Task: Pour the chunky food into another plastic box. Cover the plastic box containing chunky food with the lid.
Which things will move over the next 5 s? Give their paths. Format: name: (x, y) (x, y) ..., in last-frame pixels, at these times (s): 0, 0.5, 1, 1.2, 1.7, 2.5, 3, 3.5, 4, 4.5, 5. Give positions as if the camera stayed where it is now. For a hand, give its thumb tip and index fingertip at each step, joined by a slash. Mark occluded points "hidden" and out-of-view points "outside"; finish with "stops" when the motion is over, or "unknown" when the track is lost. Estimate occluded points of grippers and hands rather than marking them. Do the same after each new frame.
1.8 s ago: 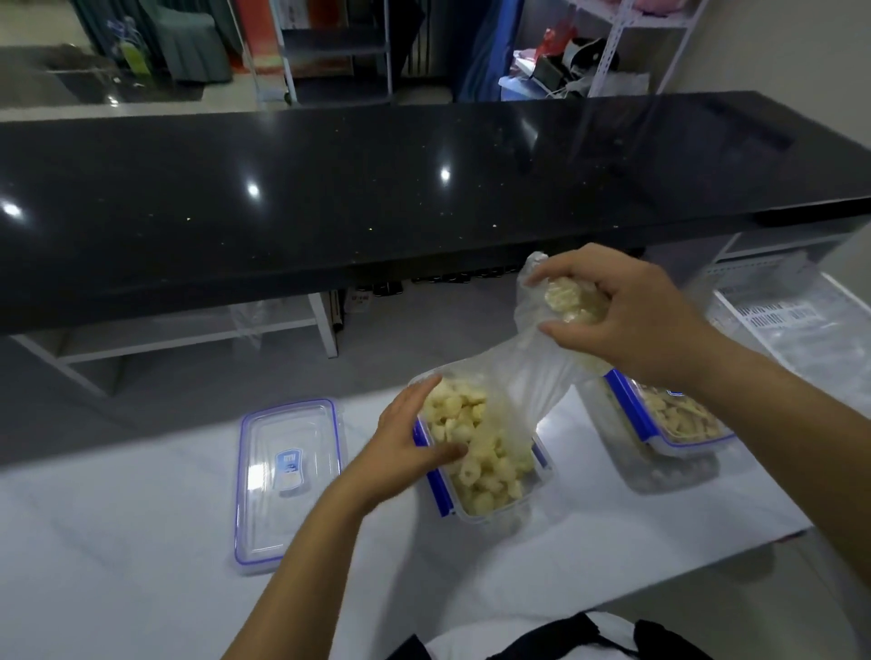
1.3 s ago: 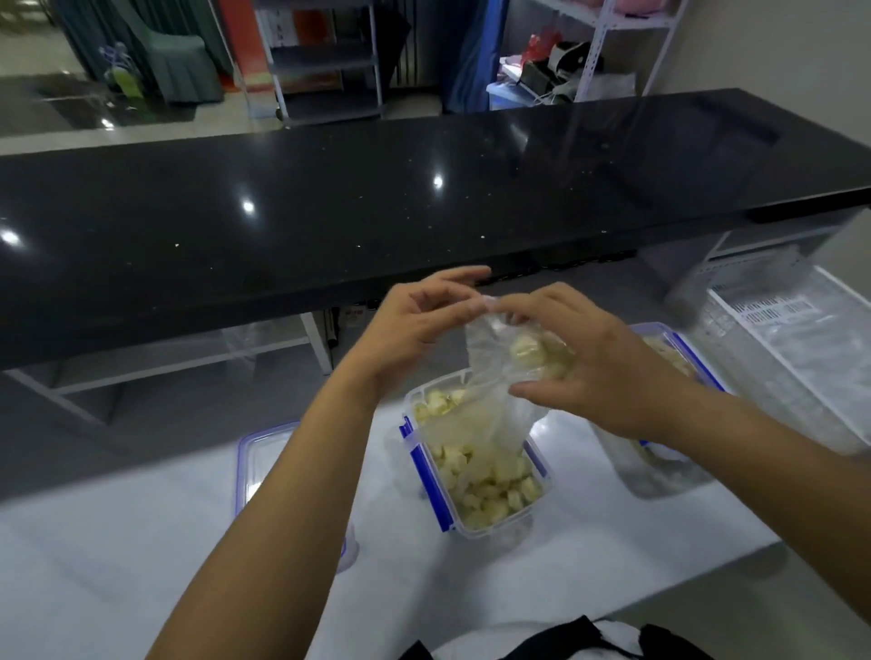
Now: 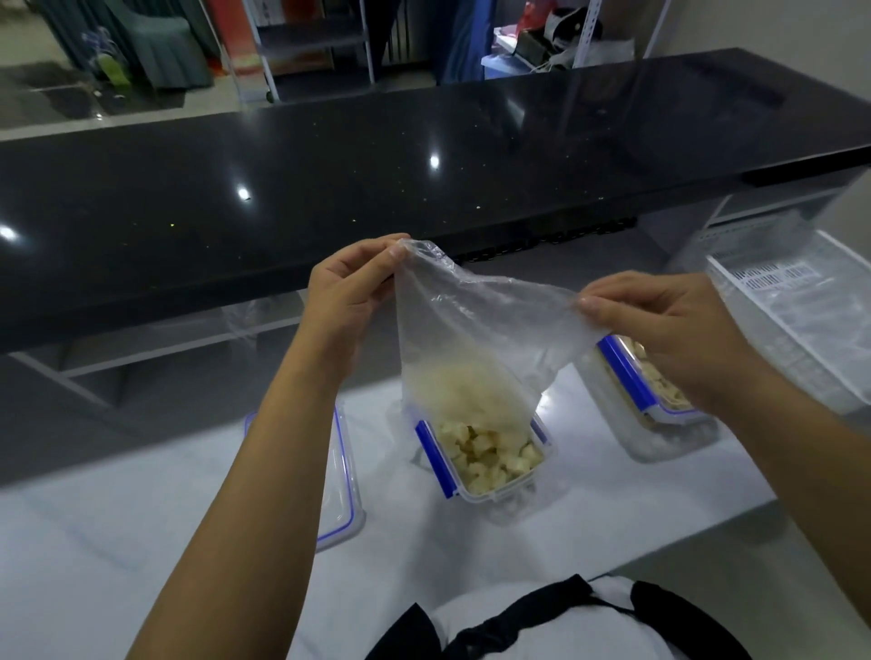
clear plastic bag: (474, 333) (524, 304) (694, 360) (794, 347) outside (869, 328) (807, 305) stops
clear lid with blue rim: (333, 483) (333, 483) (333, 483) (333, 483) (333, 483) (333, 483) (333, 483) (333, 483) (333, 483) (259, 487) (292, 585)
left hand: (401, 253)/(411, 246) (469, 331)/(465, 279) (636, 342)/(599, 284) (719, 334)/(679, 261) outside (862, 319)/(828, 276) (646, 543)/(569, 492) outside (308, 572)/(236, 509) (266, 531)/(216, 486) outside/(261, 569)
right hand: (591, 303)/(575, 297) (648, 247)/(633, 247) (747, 390)/outside (853, 375)/outside outside outside/(847, 268) (692, 528)/(656, 443) outside/(463, 602) (328, 566)/(322, 464) (279, 551)/(312, 446) (268, 623)/(348, 508)

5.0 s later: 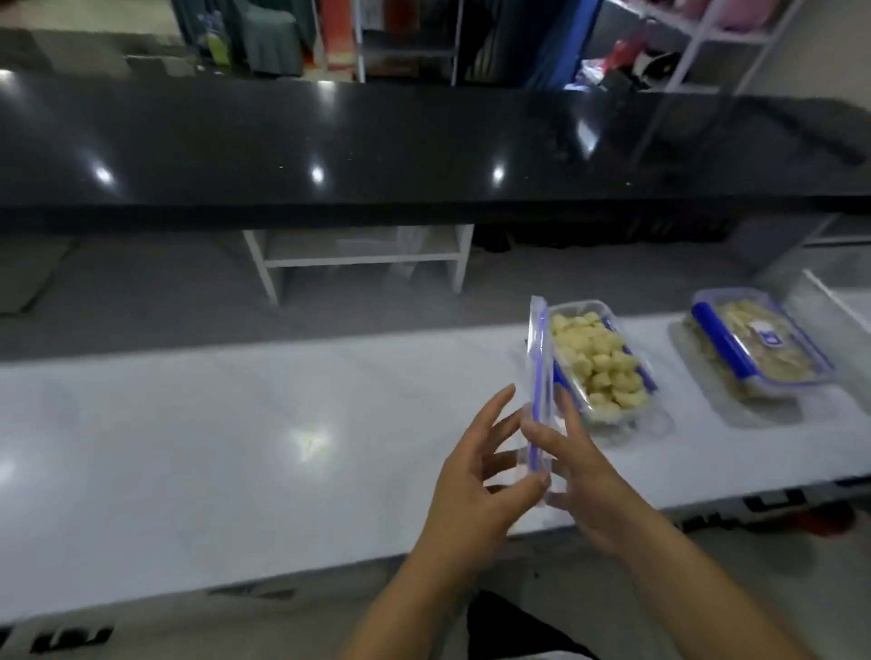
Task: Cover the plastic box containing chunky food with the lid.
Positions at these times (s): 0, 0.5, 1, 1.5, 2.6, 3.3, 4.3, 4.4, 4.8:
clear lid with blue rim: (539, 395) (695, 453) (654, 413) (684, 406) (639, 357) (769, 338) (765, 341) (766, 340) (674, 355)
plastic box of chunky food: (599, 362) (599, 362) (586, 359) (622, 367) (617, 371) (641, 378) stops
left hand: (549, 462)/(508, 385) (566, 386)/(549, 363) (562, 379)/(551, 361) (602, 388)/(595, 364) (592, 381)/(580, 363) (607, 304)/(589, 284) (655, 343)/(667, 323) (656, 344)/(662, 316) (592, 401)/(566, 376)
right hand: (513, 422)/(540, 376) (665, 511)/(715, 419) (640, 456)/(676, 385) (675, 453)/(700, 371) (633, 391)/(657, 335) (739, 362)/(790, 329) (734, 371)/(788, 334) (732, 372)/(786, 333) (671, 387)/(690, 337)

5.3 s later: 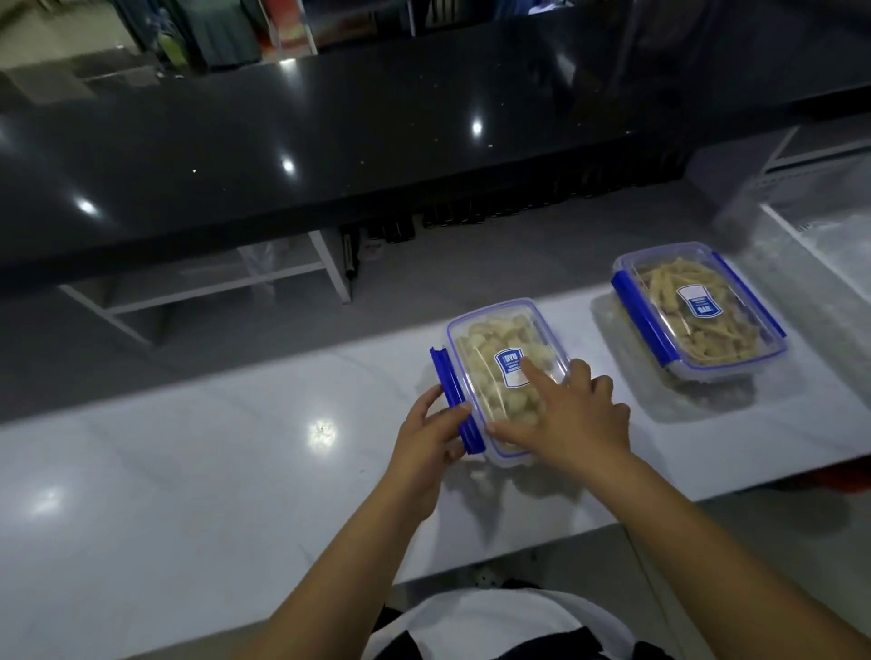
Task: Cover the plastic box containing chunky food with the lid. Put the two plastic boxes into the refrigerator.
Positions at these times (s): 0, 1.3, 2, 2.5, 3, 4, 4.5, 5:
clear lid with blue rim: (512, 372) (495, 415) (505, 411) (503, 410) (497, 417) outside outside outside
plastic box of chunky food: (504, 388) (492, 430) (509, 426) (505, 424) (498, 433) outside outside outside
left hand: (471, 402)/(452, 383) (464, 454)/(429, 403) (471, 438)/(440, 387) (472, 438)/(442, 386) (469, 449)/(440, 399) outside/(490, 575) outside outside
right hand: (486, 425)/(529, 354) (496, 487)/(506, 416) (557, 422)/(555, 390) (555, 416)/(557, 377) (538, 465)/(549, 434) outside outside outside

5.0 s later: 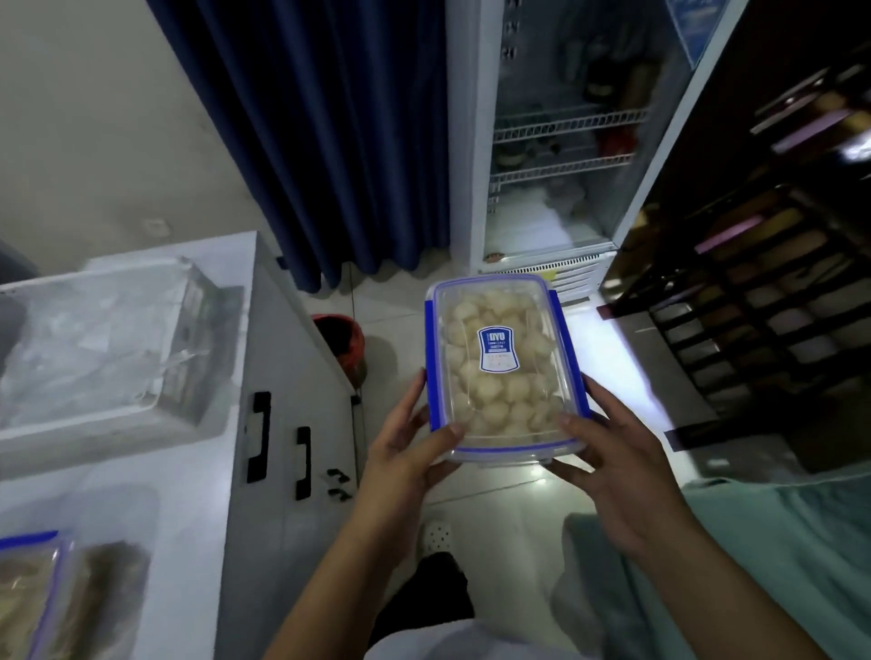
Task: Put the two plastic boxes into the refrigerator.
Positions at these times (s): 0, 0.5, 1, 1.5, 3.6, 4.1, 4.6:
clear lid with blue rim: (499, 357) (541, 163) (577, 83) (576, 48) outside outside outside
plastic box of chunky food: (502, 374) (540, 177) (577, 95) (574, 61) outside outside (858, 141)
glass refrigerator door: (578, 129) (578, 129) (578, 129) (574, 140) (741, 185) (740, 178) (740, 208)
left hand: (462, 427)/(431, 366) (503, 213)/(491, 185) (500, 61)/(473, 59) (488, 34)/(478, 23) outside outside (810, 132)/(825, 101)
right hand: (557, 418)/(567, 372) (576, 235)/(592, 210) (600, 137)/(609, 124) (594, 101)/(611, 99) outside outside (852, 219)/outside

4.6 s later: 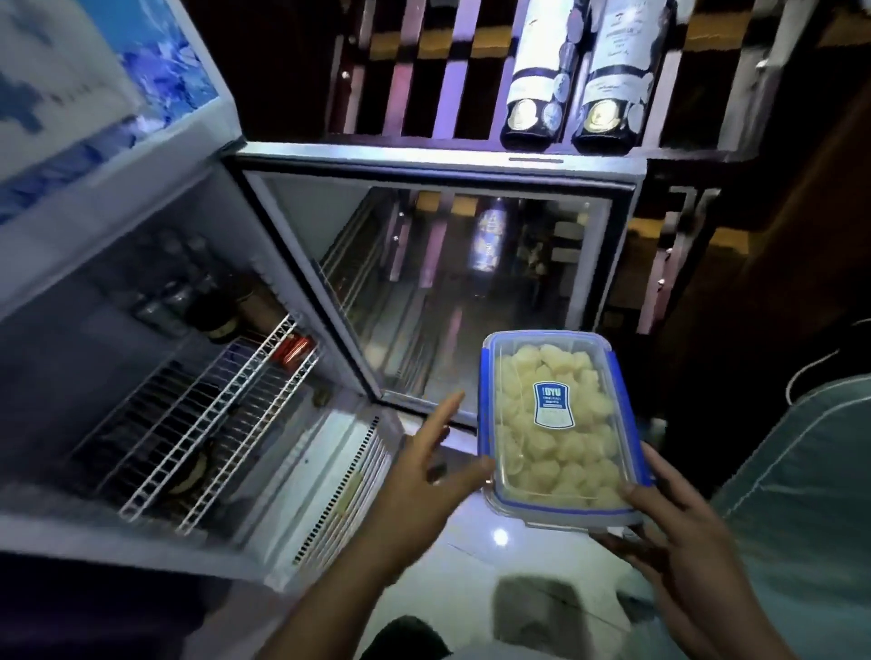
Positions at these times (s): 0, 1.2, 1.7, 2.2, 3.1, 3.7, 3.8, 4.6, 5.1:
clear lid with blue rim: (554, 412) (188, 398) (191, 371) (173, 359) stops
plastic box of chunky food: (557, 433) (201, 406) (205, 379) (185, 366) (192, 367) stops
left hand: (501, 455)/(468, 377) (176, 437)/(150, 433) (210, 399)/(174, 393) (202, 403)/(173, 381) (235, 431)/(167, 430) outside unknown
right hand: (627, 491)/(635, 440) (231, 402)/(225, 374) (238, 378)/(223, 354) (226, 373)/(212, 354) (212, 423)/(184, 397) outside outside unknown

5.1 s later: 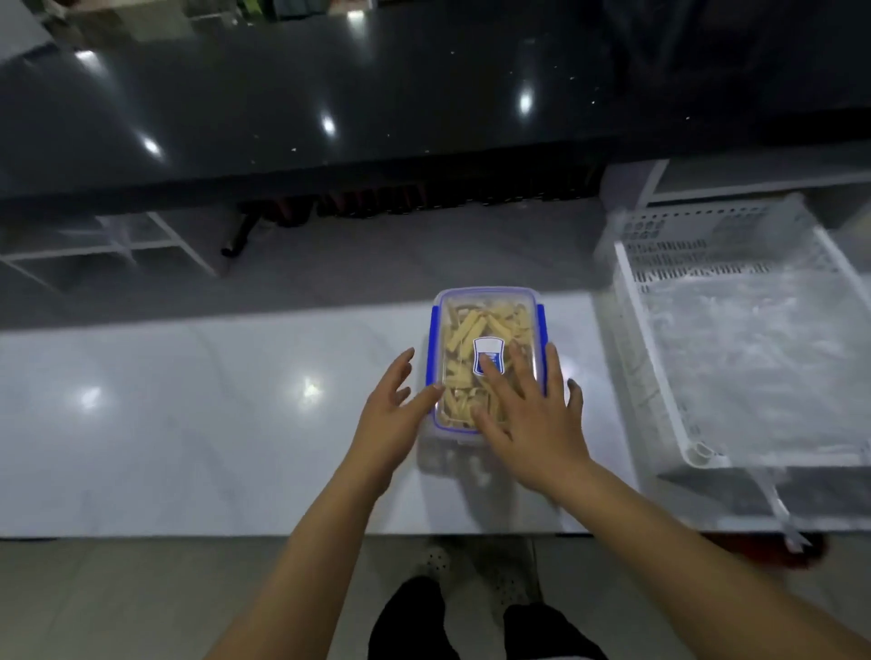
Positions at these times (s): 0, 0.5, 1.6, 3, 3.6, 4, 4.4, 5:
lidded plastic box of food strips: (487, 359) (465, 438) outside hidden hidden hidden hidden hidden
left hand: (441, 374)/(417, 346) (420, 456)/(415, 400) outside unknown
right hand: (478, 402)/(488, 354) (500, 473)/(555, 428) outside unknown

